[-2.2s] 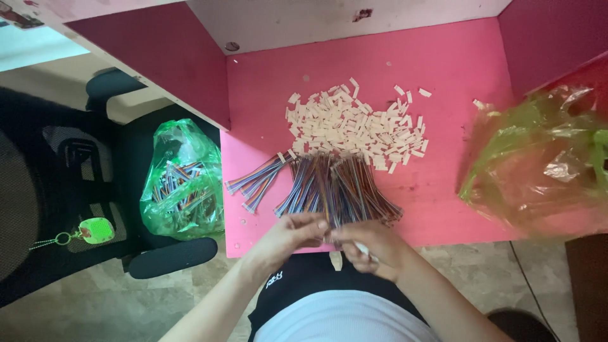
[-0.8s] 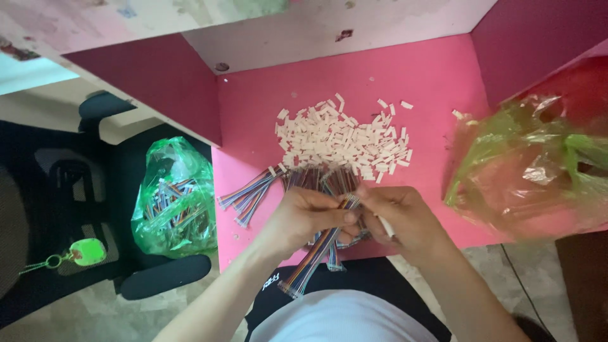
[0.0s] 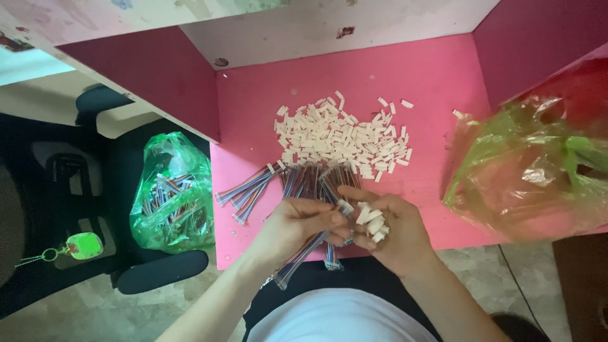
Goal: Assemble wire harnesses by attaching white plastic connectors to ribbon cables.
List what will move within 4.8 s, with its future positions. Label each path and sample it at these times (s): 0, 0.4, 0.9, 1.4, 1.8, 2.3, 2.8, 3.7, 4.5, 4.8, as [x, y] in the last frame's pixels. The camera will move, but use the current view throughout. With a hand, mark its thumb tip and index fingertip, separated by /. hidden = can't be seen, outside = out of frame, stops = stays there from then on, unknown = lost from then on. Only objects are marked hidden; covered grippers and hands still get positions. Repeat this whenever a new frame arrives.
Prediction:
multicolored ribbon cable: [312, 245] [307, 251] [294, 249] [291, 246] [288, 243] [287, 238] [290, 235] [291, 228] [296, 225] [302, 224]
white plastic connector: [363, 206] [350, 216] [345, 231] [348, 231] [347, 227] [345, 217] [345, 215] [344, 220] stops
handful of white connectors: [374, 224] [366, 243] [383, 246] [387, 245] [389, 242] [382, 224] [383, 219] [383, 219] [377, 221] [375, 222]
left hand: [337, 216]/[346, 221] [339, 225]/[348, 231] [330, 238]/[333, 247] [329, 236]/[332, 244] [333, 236]/[331, 244] [335, 228]/[330, 235] [338, 222]/[338, 233] [325, 222]/[326, 229] [335, 219]/[333, 232] [329, 227]/[321, 237]
right hand: [370, 200]/[342, 192] [353, 211]/[344, 212] [356, 226]/[343, 225] [359, 226]/[345, 224] [359, 223]/[347, 218] [351, 220]/[346, 213] [352, 218]/[347, 213] [353, 220]/[344, 214] stops

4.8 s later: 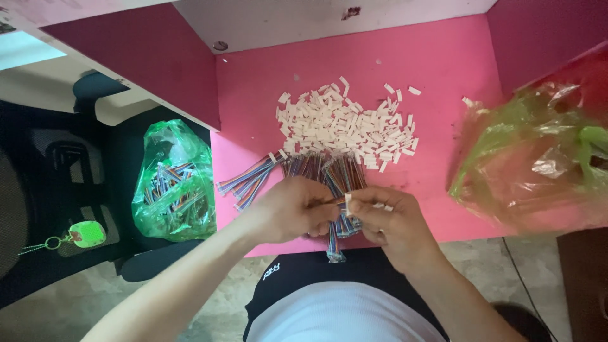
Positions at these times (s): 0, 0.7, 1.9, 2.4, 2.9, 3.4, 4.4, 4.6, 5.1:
multicolored ribbon cable: [309, 209] [252, 169] [240, 164] stops
multicolored ribbon cable: hidden [334, 220] [313, 193] [341, 197] [337, 173] [325, 222] [326, 233] stops
white plastic connector: [349, 203] [270, 151] [263, 143] stops
handful of white connectors: [384, 208] [408, 203] [341, 221] [388, 247] [379, 219] [401, 218] [399, 219] [396, 223] [393, 224]
left hand: [336, 213]/[328, 223] [276, 166]/[270, 150] [298, 188]/[303, 182] [289, 157]/[324, 173] [348, 207]/[357, 207] [337, 168]/[345, 175] [356, 202]/[361, 203] [356, 203]/[361, 205] [355, 205]/[366, 212]
right hand: [356, 207]/[350, 203] [408, 165]/[393, 180] [325, 198]/[302, 215] [364, 229]/[358, 246] [350, 219]/[349, 226] [362, 227]/[354, 222] [383, 185]/[382, 213] [379, 190]/[373, 208] [378, 192]/[364, 197]

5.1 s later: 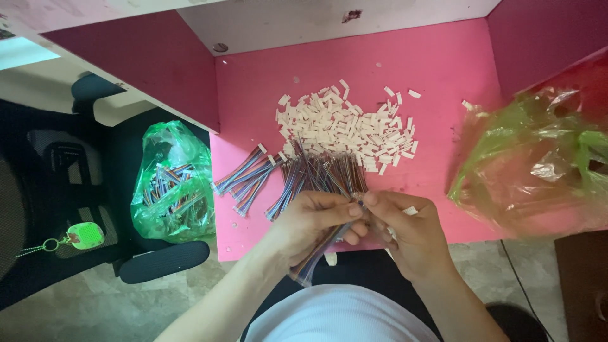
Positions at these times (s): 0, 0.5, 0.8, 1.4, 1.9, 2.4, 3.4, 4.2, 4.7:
multicolored ribbon cable: [328, 240] [316, 240] [314, 246] [304, 238] [301, 236] [301, 235] [302, 230] [312, 224] [310, 221]
white plastic connector: hidden [363, 195] [364, 216] [360, 224] [359, 224] [361, 225] [358, 216] stops
left hand: [354, 211]/[365, 218] [345, 216]/[353, 223] [351, 222]/[359, 227] [344, 230]/[344, 239] [345, 229]/[344, 238] [347, 229]/[344, 239] [350, 226]/[346, 236] [349, 220]/[347, 236] [345, 219]/[348, 233]
right hand: [377, 198]/[363, 203] [379, 200]/[353, 193] [367, 206]/[346, 209] [372, 223]/[355, 214] [372, 223]/[355, 212] [373, 224]/[357, 215] [362, 222]/[354, 214] [370, 219]/[362, 212] [366, 218]/[359, 211]

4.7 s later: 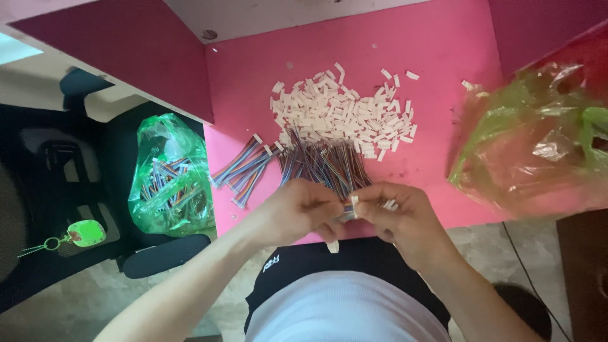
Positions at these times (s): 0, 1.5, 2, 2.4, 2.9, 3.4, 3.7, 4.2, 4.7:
multicolored ribbon cable: [306, 211] [304, 200] [307, 201] [309, 198] [311, 198] [316, 196] [311, 203] [239, 163] [239, 163]
white plastic connector: [355, 204] [360, 194] [361, 194] [362, 192] [362, 192] [362, 192] [352, 189] [268, 147] [268, 147]
handful of white connectors: [389, 205] [393, 195] [394, 195] [396, 195] [395, 194] [394, 195] [384, 197] [399, 213] [389, 228]
left hand: [340, 207]/[345, 221] [337, 208]/[330, 204] [340, 205]/[333, 202] [338, 203]/[333, 201] [342, 207]/[334, 202] [346, 203]/[340, 203] [343, 202]/[338, 203] [329, 190]/[336, 181] [358, 205]/[361, 195]
right hand: [363, 205]/[355, 199] [369, 194]/[361, 188] [368, 193]/[361, 186] [370, 192]/[362, 187] [368, 193]/[361, 187] [366, 194]/[360, 186] [357, 194]/[351, 185] [385, 191]/[377, 199] [373, 202]/[371, 211]

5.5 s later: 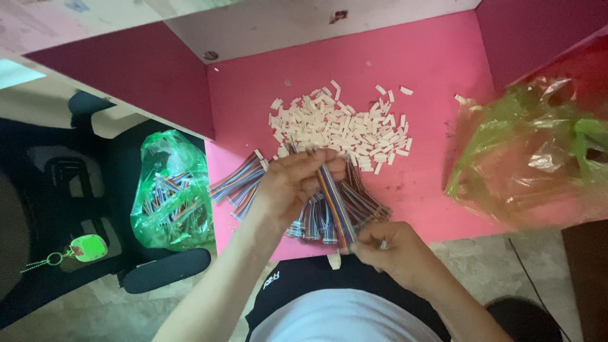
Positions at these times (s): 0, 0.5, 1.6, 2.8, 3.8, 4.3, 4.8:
multicolored ribbon cable: [333, 202] [337, 247] [332, 246] [323, 234] [326, 243] [322, 239] [326, 235]
handful of white connectors: [384, 245] [395, 222] [397, 227] [388, 218] [385, 233] [391, 230] [390, 227]
left hand: [316, 156]/[332, 158] [362, 216]/[365, 222] [362, 215]/[365, 219] [349, 204]/[356, 208] [359, 221]/[367, 226] [356, 216]/[362, 221] [365, 215]/[369, 224]
right hand: [355, 245]/[361, 253] [373, 188]/[369, 206] [375, 191]/[377, 213] [395, 201]/[372, 191] [375, 215]/[354, 201] [379, 211]/[359, 211] [371, 214]/[358, 214]

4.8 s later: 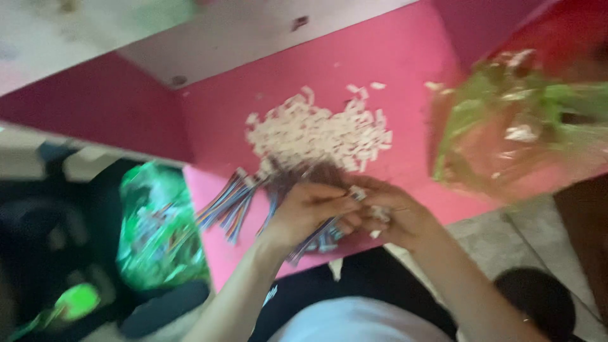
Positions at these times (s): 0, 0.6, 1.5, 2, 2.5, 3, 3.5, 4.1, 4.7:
multicolored ribbon cable: [318, 233] [319, 228] [308, 231] [306, 229] [304, 227] [302, 228] [304, 225] [304, 223] [307, 219]
white plastic connector: [358, 193] [365, 195] [362, 210] [362, 209] [361, 208] [359, 206] [359, 205] [353, 207] [350, 203]
handful of white connectors: [379, 215] [384, 218] [397, 222] [397, 220] [400, 222] [400, 220] [393, 203] [387, 207] [383, 229]
left hand: [353, 207]/[358, 215] [356, 202]/[364, 202] [349, 224]/[350, 229] [347, 220]/[350, 227] [348, 218]/[347, 224] [349, 218]/[345, 227] [351, 214]/[351, 223] [346, 216]/[341, 231] [339, 215]/[334, 219]
right hand: [359, 205]/[346, 207] [372, 197]/[356, 202] [374, 210]/[361, 204] [374, 209]/[360, 203] [373, 209]/[361, 203] [370, 206]/[362, 200] [366, 212]/[361, 207] [360, 217]/[354, 210] [357, 207]/[353, 205]

